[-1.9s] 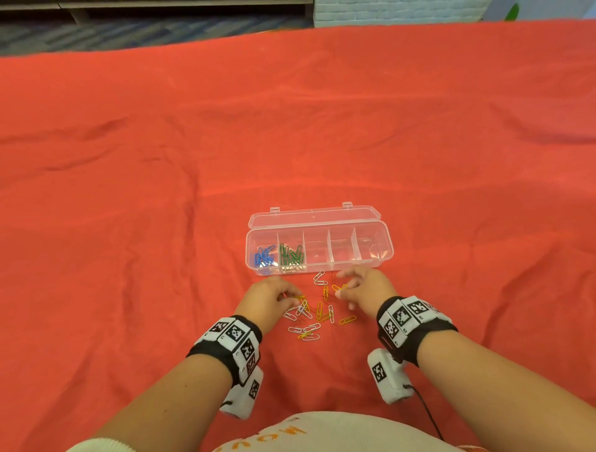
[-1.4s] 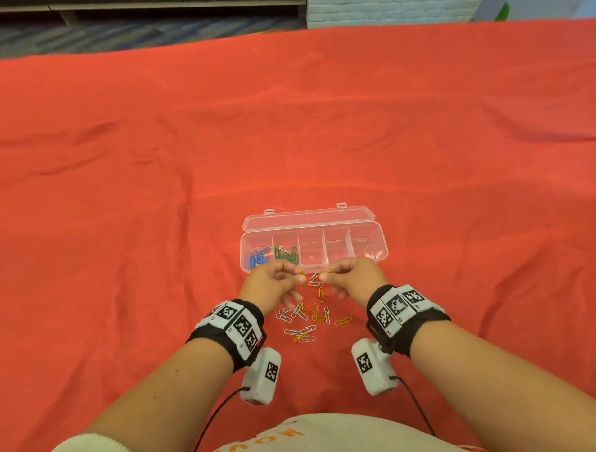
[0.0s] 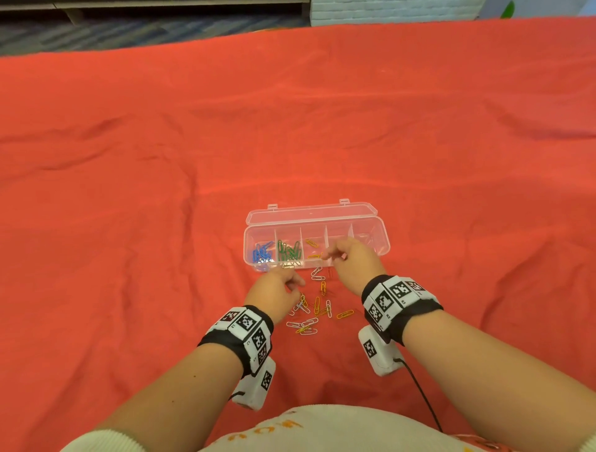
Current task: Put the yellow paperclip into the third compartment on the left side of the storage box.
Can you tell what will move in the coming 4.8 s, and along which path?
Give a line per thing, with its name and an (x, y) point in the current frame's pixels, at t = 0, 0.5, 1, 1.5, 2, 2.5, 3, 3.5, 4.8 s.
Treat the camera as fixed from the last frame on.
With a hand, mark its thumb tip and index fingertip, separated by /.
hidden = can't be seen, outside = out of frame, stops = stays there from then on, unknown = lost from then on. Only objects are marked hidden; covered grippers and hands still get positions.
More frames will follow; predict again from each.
yellow paperclip: (346, 314) (346, 314) (331, 309) (318, 305) (317, 310) (323, 300) (321, 248) (321, 242) (312, 239)
yellow paperclip: (303, 329) hidden hidden hidden hidden hidden hidden hidden (301, 292)
yellow paperclip: (304, 300) (304, 300) (304, 300) (304, 300) (304, 300) (304, 300) (304, 300) (304, 300) (308, 286)
left hand: (295, 289)/(305, 286) (309, 335)/(306, 322) (303, 323)/(307, 317) (297, 310)/(307, 305) (294, 302)/(305, 300) (298, 307)/(297, 304) (287, 299)/(300, 292) (292, 295)/(294, 290) (295, 288)/(299, 284)
right hand: (340, 257)/(322, 259) (345, 322)/(344, 311) (342, 312)/(337, 313) (322, 305)/(310, 295) (323, 306)/(320, 303) (329, 303)/(329, 301) (328, 255)/(319, 248) (320, 244)/(314, 240) (315, 293)/(315, 289)

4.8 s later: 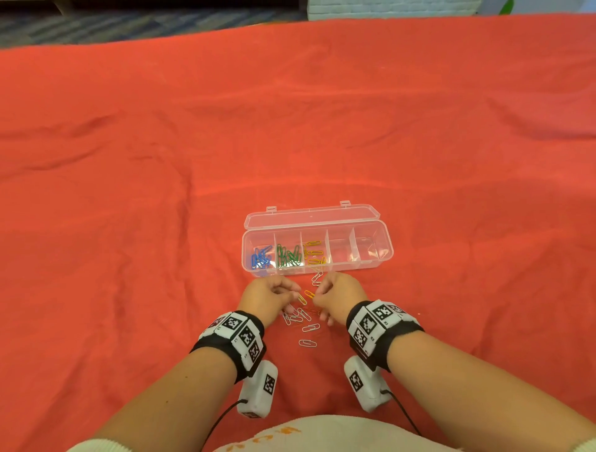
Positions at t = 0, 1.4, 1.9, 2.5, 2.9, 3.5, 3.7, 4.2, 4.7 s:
yellow paperclip: (310, 294) hidden hidden (325, 292) (332, 289) (344, 285) (339, 289) (327, 262) (322, 248)
left hand: (296, 295)/(300, 291) (304, 291)/(311, 283) (302, 294)/(307, 291) (283, 295)/(289, 296) (308, 295)/(300, 293) (302, 303)/(305, 298) (302, 307)/(301, 304) (316, 275)/(319, 271) (316, 245)/(317, 245)
right hand: (316, 300)/(317, 296) (311, 297)/(320, 302) (321, 293)/(317, 297) (323, 296)/(319, 299) (336, 293)/(329, 298) (339, 292)/(350, 285) (341, 291)/(344, 290) (330, 274)/(324, 272) (324, 246)/(319, 243)

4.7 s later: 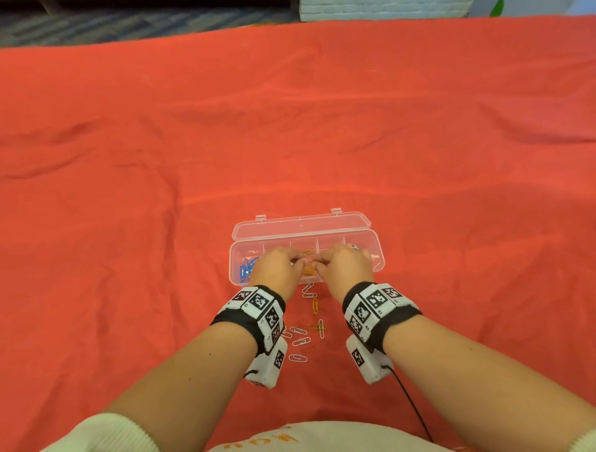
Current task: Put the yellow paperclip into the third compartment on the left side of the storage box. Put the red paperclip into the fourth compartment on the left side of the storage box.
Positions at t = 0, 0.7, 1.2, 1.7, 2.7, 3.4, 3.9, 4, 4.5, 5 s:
yellow paperclip: (315, 305) hidden hidden (344, 323) hidden (313, 258) hidden hidden hidden hidden
yellow paperclip: (317, 327) (317, 327) hidden hidden (301, 320) (302, 253) (307, 260) hidden hidden hidden
left hand: (305, 257)/(307, 256) (303, 329)/(308, 320) (311, 327)/(311, 318) (309, 323)/(310, 322) (299, 322)/(301, 323) (302, 256)/(301, 254) (302, 264)/(309, 259) (308, 278)/(316, 273) (291, 321)/(289, 310) (290, 323)/(292, 321)
right hand: (314, 257)/(308, 254) (329, 315)/(307, 301) (340, 310)/(336, 305) (340, 314)/(338, 314) (334, 321)/(335, 323) (315, 256)/(315, 259) (327, 254)/(322, 256) (334, 262)/(329, 265) (353, 337)/(358, 330) (343, 319)/(334, 315)

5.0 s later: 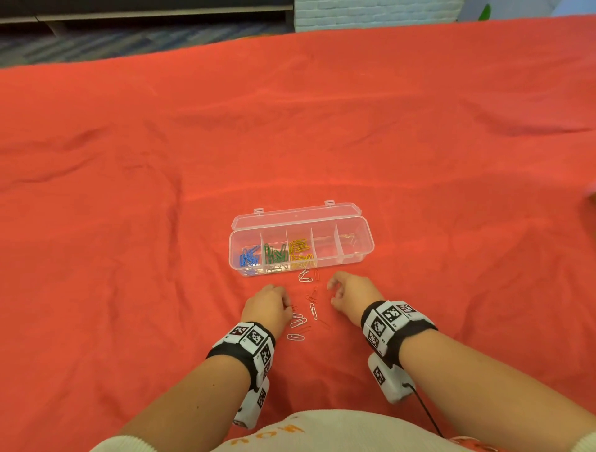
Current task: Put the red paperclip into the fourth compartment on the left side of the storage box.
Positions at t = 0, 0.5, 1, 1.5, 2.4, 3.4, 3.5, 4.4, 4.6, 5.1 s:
red paperclip: (314, 294) (311, 294) hidden hidden (329, 241) hidden hidden (323, 247) stops
left hand: (287, 306)/(289, 304) (288, 302)/(290, 299) (291, 310)/(290, 305) (286, 309)/(289, 307) (287, 310)/(291, 308) (322, 248)/(325, 239) (327, 243)/(333, 230) (302, 297)/(310, 293) (307, 300)/(312, 293) (303, 301)/(301, 301)
right hand: (337, 300)/(328, 296) (318, 294)/(307, 292) (323, 295)/(324, 290) (328, 299)/(321, 288) (332, 237)/(329, 236) (347, 291)/(346, 296) (350, 296)/(349, 298) (321, 327)/(324, 319) (327, 312)/(325, 316) (331, 285)/(312, 269)

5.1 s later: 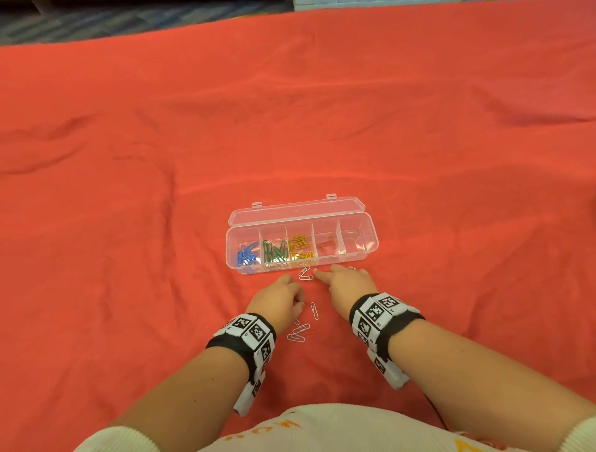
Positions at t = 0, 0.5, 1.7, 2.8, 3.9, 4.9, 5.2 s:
red paperclip: (317, 273) hidden hidden (335, 238) (328, 241) hidden hidden
left hand: (303, 301)/(302, 300) (284, 312)/(291, 312) (284, 322)/(290, 303) (311, 255)/(316, 249) (294, 283)/(302, 281) (279, 316)/(278, 313) (282, 304)/(275, 309)
right hand: (333, 284)/(312, 267) (337, 294)/(328, 294) (336, 296)/(335, 295) (339, 241)/(333, 235) (323, 282)/(316, 282) (320, 324)/(315, 323) (327, 318)/(314, 311)

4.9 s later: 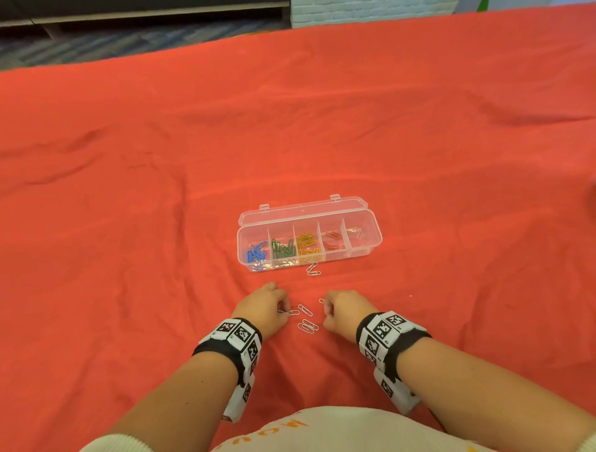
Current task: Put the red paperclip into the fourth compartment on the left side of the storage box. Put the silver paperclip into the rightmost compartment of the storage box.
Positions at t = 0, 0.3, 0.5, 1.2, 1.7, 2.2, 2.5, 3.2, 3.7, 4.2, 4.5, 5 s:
red paperclip: hidden hidden hidden (341, 248) (342, 240) (340, 236) (338, 235) (332, 239) hidden hidden hidden hidden
silver paperclip: (322, 301) (322, 301) (322, 301) (322, 301) (322, 301) (322, 301) (322, 301) (322, 301) (323, 309) (308, 324) (304, 327) (310, 323)
silver paperclip: (305, 310) (305, 310) (305, 310) (305, 310) (305, 310) (305, 310) (305, 310) (305, 310) (303, 313) (291, 321) (284, 320) (294, 316)
left hand: (289, 311)/(288, 308) (292, 298)/(286, 304) (290, 296)/(281, 305) (288, 316)/(290, 312) (291, 299)/(298, 293) (325, 237)/(331, 234) (325, 237)/(334, 234) (303, 309)/(307, 301) (296, 318)/(297, 314) (280, 323)/(292, 315) (286, 327)/(287, 318) (292, 317)/(291, 311)
right hand: (329, 317)/(324, 316) (336, 311)/(323, 305) (340, 299)/(327, 298) (350, 251)/(342, 247) (350, 241)/(347, 241) (346, 236)/(344, 234) (347, 236)/(341, 232) (327, 305)/(327, 299) (330, 307)/(328, 309) (316, 327)/(316, 325) (311, 329)/(308, 324) (319, 323)/(320, 324)

